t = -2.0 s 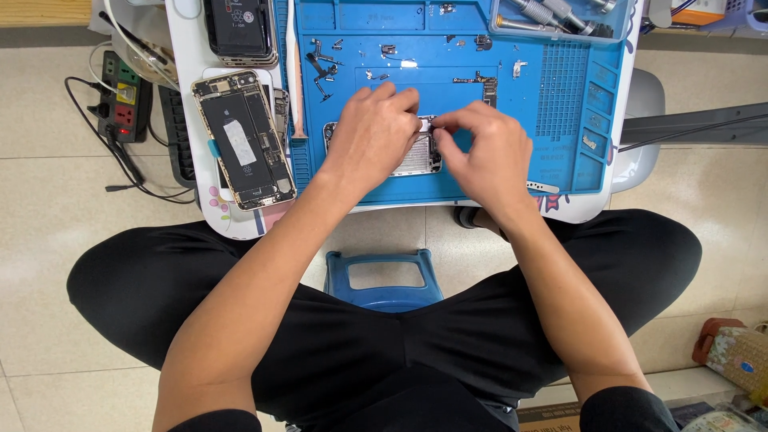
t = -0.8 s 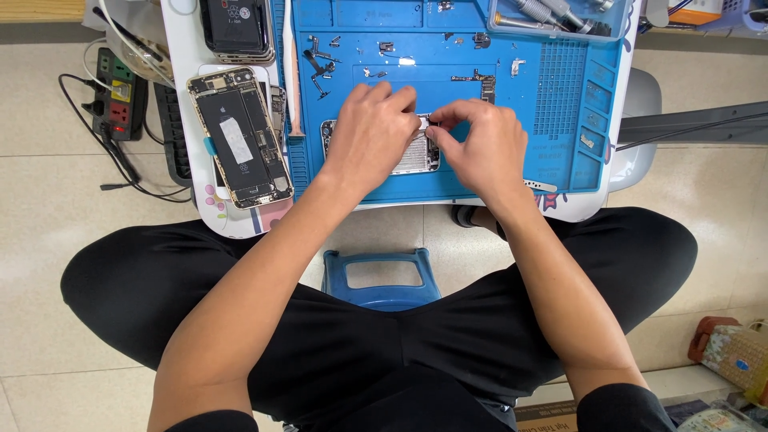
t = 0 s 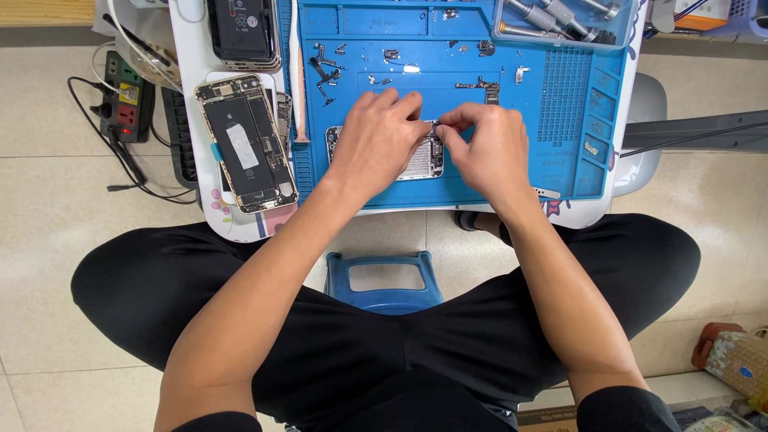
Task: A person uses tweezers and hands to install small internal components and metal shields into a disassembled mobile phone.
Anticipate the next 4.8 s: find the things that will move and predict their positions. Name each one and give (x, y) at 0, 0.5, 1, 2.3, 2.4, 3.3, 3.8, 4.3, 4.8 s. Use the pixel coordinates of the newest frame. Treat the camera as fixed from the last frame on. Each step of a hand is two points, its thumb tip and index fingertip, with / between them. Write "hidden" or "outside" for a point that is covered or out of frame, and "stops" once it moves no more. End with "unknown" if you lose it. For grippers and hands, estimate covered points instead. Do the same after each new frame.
curved metal tweezers: (540, 192) (540, 192) (540, 192) (522, 193) (517, 189) (450, 166) (450, 162) (448, 157) (455, 153)
right hand: (449, 128)/(442, 122) (446, 131)/(443, 122) (440, 132)/(442, 124) (523, 199)/(529, 191) (521, 195)/(528, 189) (443, 158)/(438, 143) (444, 159)/(439, 141) (447, 164)/(439, 140) (444, 160)/(441, 132)

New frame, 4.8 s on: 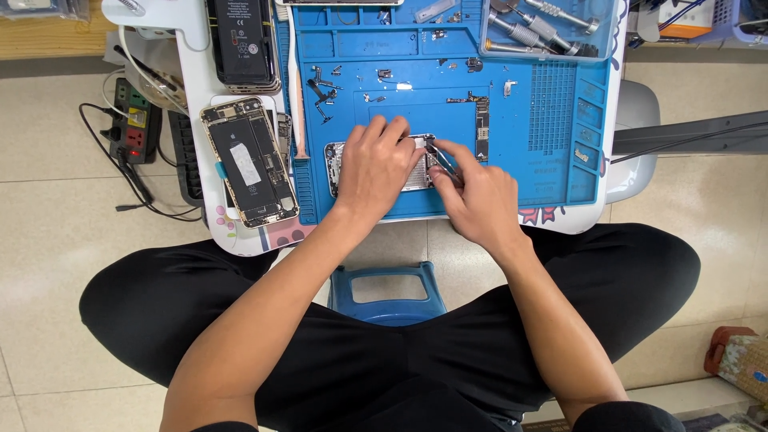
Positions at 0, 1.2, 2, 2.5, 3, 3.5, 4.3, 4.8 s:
curved metal tweezers: (446, 164) (455, 163) (461, 159) (461, 160) (453, 162) (458, 163) (446, 162) (456, 164)
left hand: (420, 149)/(405, 153) (407, 140)/(402, 154) (406, 150)/(403, 155) (406, 151)/(404, 154) (408, 149)/(405, 154) (404, 145)/(400, 155) (394, 143)/(398, 157) (395, 143)/(399, 157)
right hand: (437, 172)/(434, 145) (446, 163)/(446, 158) (453, 158)/(451, 155) (450, 157)/(448, 151) (444, 160)/(441, 154) (451, 160)/(450, 153) (445, 158)/(438, 158) (448, 160)/(448, 157)

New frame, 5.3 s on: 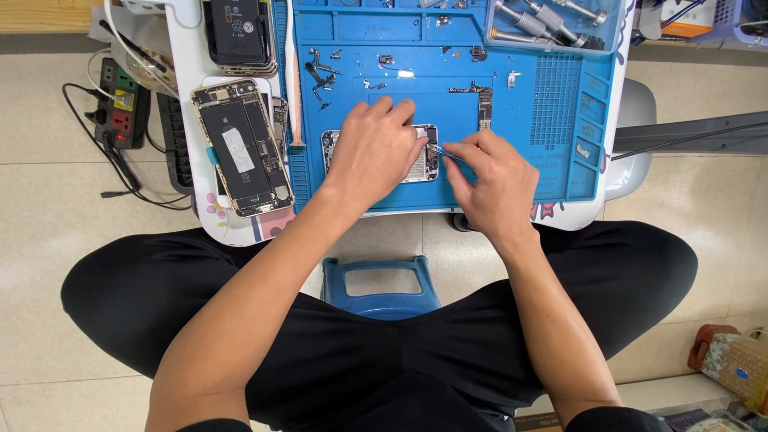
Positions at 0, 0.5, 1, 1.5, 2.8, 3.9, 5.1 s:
left hand: (416, 138)/(402, 143) (408, 138)/(401, 140) (403, 132)/(399, 143) (399, 125)/(398, 140) (395, 129)/(393, 142) stops

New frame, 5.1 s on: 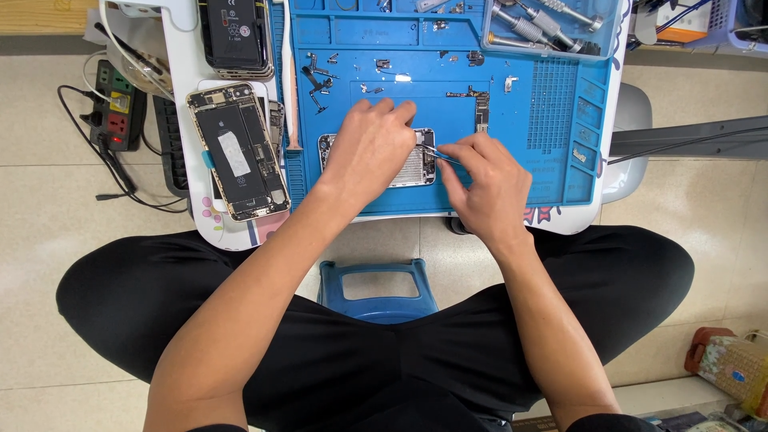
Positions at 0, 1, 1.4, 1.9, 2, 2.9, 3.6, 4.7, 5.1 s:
left hand: (390, 133)/(399, 141) (405, 139)/(398, 142) (404, 137)/(398, 142) (403, 136)/(397, 140) stops

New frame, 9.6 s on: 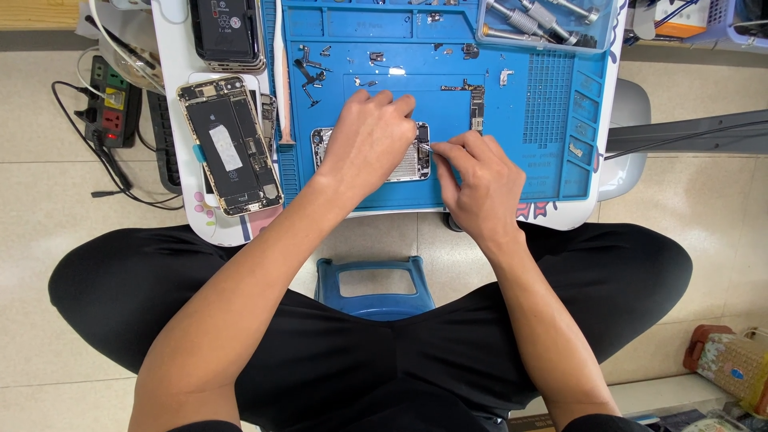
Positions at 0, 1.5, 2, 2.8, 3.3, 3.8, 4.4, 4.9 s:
curved metal tweezers: (437, 149) (436, 149) (436, 148) (438, 150) (437, 148) (438, 148) (456, 146) (422, 169)
right hand: (441, 148)/(433, 150) (439, 148)/(432, 150) (439, 149)/(433, 151) (439, 149)/(435, 148) (441, 148)/(436, 147) (441, 147)/(437, 146) (450, 148)/(452, 136) (418, 163)/(414, 146)

